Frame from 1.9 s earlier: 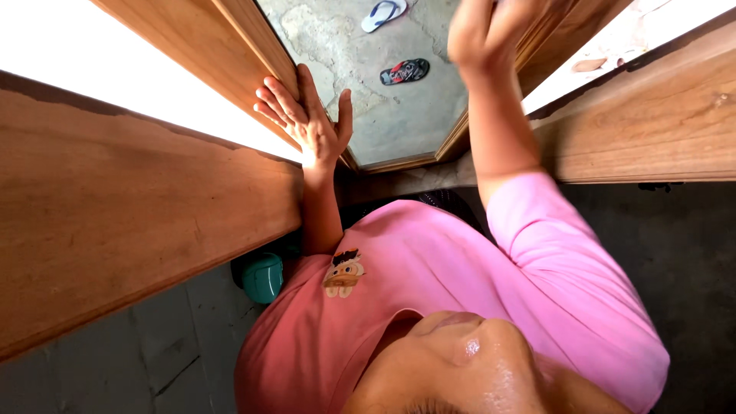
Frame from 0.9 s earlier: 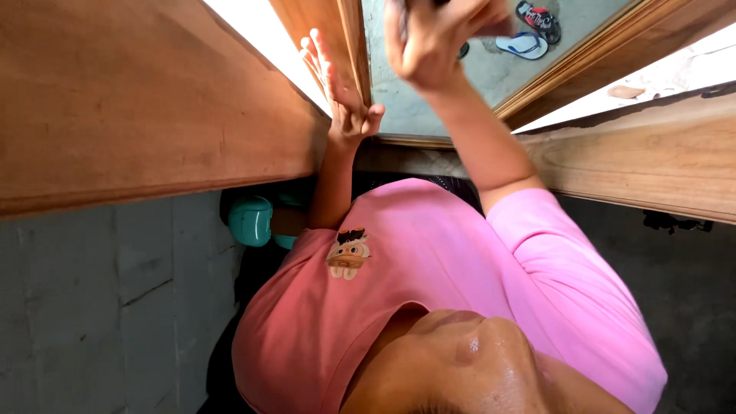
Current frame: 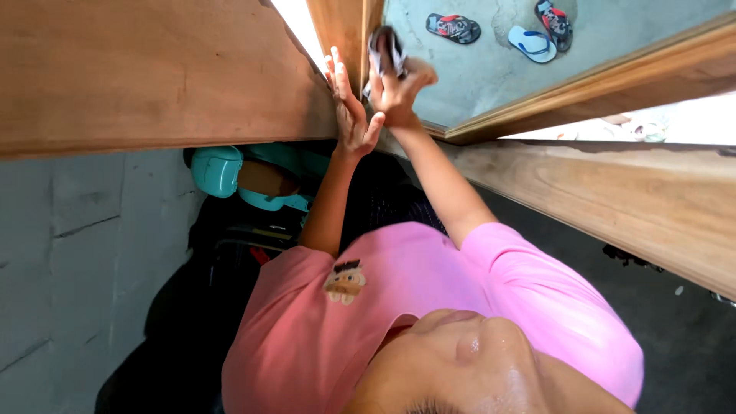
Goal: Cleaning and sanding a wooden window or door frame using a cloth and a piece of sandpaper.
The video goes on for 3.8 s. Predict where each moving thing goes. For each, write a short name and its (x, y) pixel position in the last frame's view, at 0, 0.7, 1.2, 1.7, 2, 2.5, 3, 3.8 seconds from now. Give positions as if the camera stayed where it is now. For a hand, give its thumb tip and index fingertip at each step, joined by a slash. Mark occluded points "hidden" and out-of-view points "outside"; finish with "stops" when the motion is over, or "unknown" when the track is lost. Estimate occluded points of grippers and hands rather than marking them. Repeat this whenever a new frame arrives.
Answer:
folded piece of sandpaper: (386, 53) (382, 84) (405, 118) (418, 121) (448, 95) (491, 59) (499, 2) (447, 25)
left hand: (381, 112)/(338, 62) (374, 138)/(354, 96) (373, 142)/(355, 108) (384, 138)/(366, 104) (399, 112)/(374, 78) (402, 23)/outside (397, 67)/(365, 9) (394, 85)/(365, 8)
right hand: (376, 61)/(380, 47) (388, 95)/(384, 88) (388, 126)/(386, 122) (412, 131)/(407, 123) (457, 102)/(459, 88) (471, 64)/(500, 48) (479, 8)/(488, 2) (452, 42)/(466, 35)

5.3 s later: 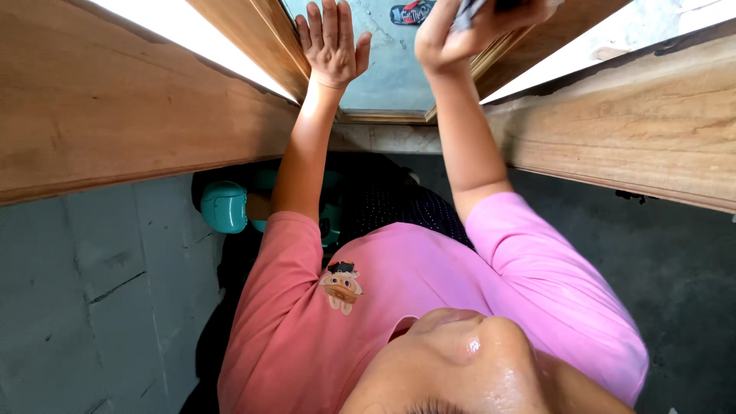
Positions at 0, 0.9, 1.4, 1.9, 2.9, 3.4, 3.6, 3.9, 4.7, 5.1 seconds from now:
folded piece of sandpaper: (483, 9) (461, 45) (394, 68) (358, 100) (361, 112) (389, 110) (402, 87) (498, 29) outside outside
right hand: outside (427, 38)/(428, 25) (405, 76)/(389, 69) (358, 106)/(358, 104) (366, 121)/(361, 118) (394, 120)/(389, 118) (404, 94)/(405, 87) (470, 24)/(489, 5) outside outside

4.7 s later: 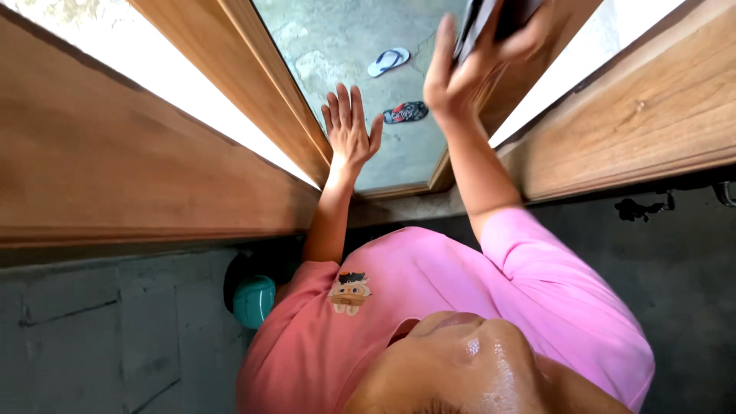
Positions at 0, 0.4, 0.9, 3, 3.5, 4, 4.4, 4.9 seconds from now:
folded piece of sandpaper: (492, 23) (470, 68) outside hidden hidden (326, 183) (330, 193) (344, 203)
left hand: (380, 115)/(353, 89) (382, 114)/(356, 93) (380, 112)/(356, 90) (339, 179)/(307, 158) (350, 231)/(317, 217) (351, 239)/(320, 226) (350, 237)/(324, 222) (360, 236)/(339, 219)
right hand: (450, 25)/outside (434, 81)/(469, 51) outside unknown

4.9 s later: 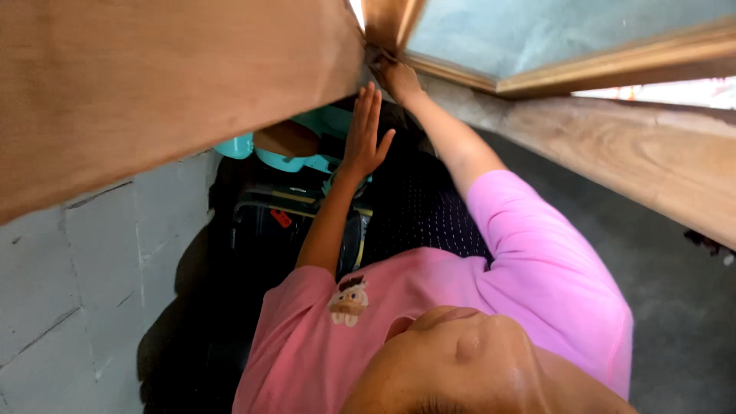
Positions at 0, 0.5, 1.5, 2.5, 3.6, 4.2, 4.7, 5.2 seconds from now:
folded piece of sandpaper: (382, 59) (485, 114) (382, 87) (444, 97) (458, 132) (417, 122) (354, 33) outside
left hand: (394, 128)/(377, 93) (401, 136)/(388, 104) (383, 138)/(363, 109) (414, 128)/(404, 95) (426, 141)/(417, 108) (406, 157)/(386, 123) (356, 136)/(281, 108) (325, 89)/(210, 95)
right hand: (379, 71)/(381, 64) (474, 112)/(478, 101) (392, 96)/(385, 84) (441, 102)/(428, 91) (469, 148)/(452, 124) (432, 133)/(423, 120) (353, 85)/(345, 33) (328, 47)/outside

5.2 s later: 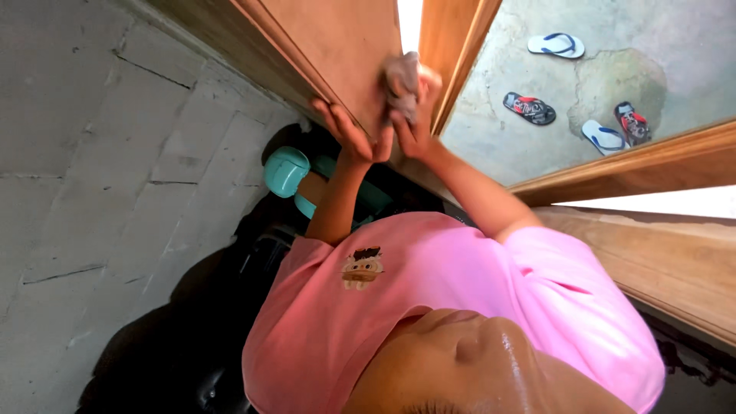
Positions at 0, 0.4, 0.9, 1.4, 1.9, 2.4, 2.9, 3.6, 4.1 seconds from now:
folded piece of sandpaper: (403, 87) (404, 15) (408, 32) (413, 10) outside (349, 71) (356, 56) (368, 95) (395, 108)
left hand: (385, 128)/(334, 107) (388, 137)/(336, 109) (390, 141)/(336, 115) (392, 145)/(337, 112) (395, 145)/(340, 109) (391, 153)/(336, 110) (373, 175)/(310, 137) (371, 194)/(318, 157) (386, 180)/(350, 141)
right hand: (392, 113)/(399, 79) (396, 56)/outside (392, 79)/(400, 30) (385, 64)/outside (383, 52)/outside (372, 68)/(373, 33) (368, 60)/(362, 40) (356, 119)/(360, 87) (385, 125)/(394, 99)

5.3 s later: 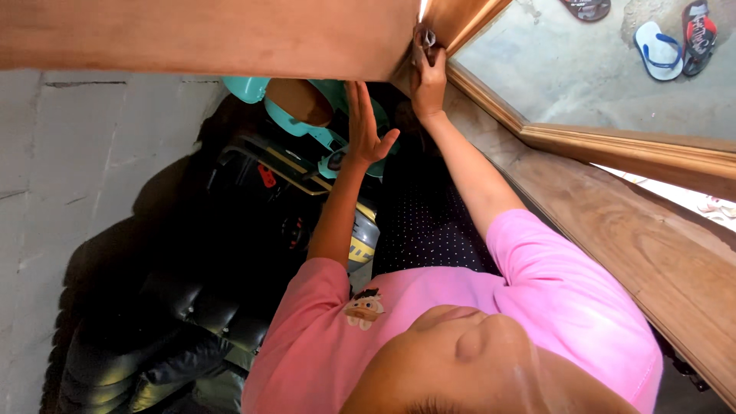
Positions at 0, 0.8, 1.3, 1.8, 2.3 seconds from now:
folded piece of sandpaper: (425, 44) (408, 69) (408, 96) (403, 60) (424, 9)
left hand: (395, 131)/(359, 81) (390, 135)/(356, 89) (389, 132)/(355, 84) (390, 140)/(350, 83) (389, 151)/(337, 87)
right hand: (418, 64)/(416, 42) (401, 75)/(402, 63) (404, 85)/(409, 74) (385, 78)/(404, 47) (395, 69)/outside

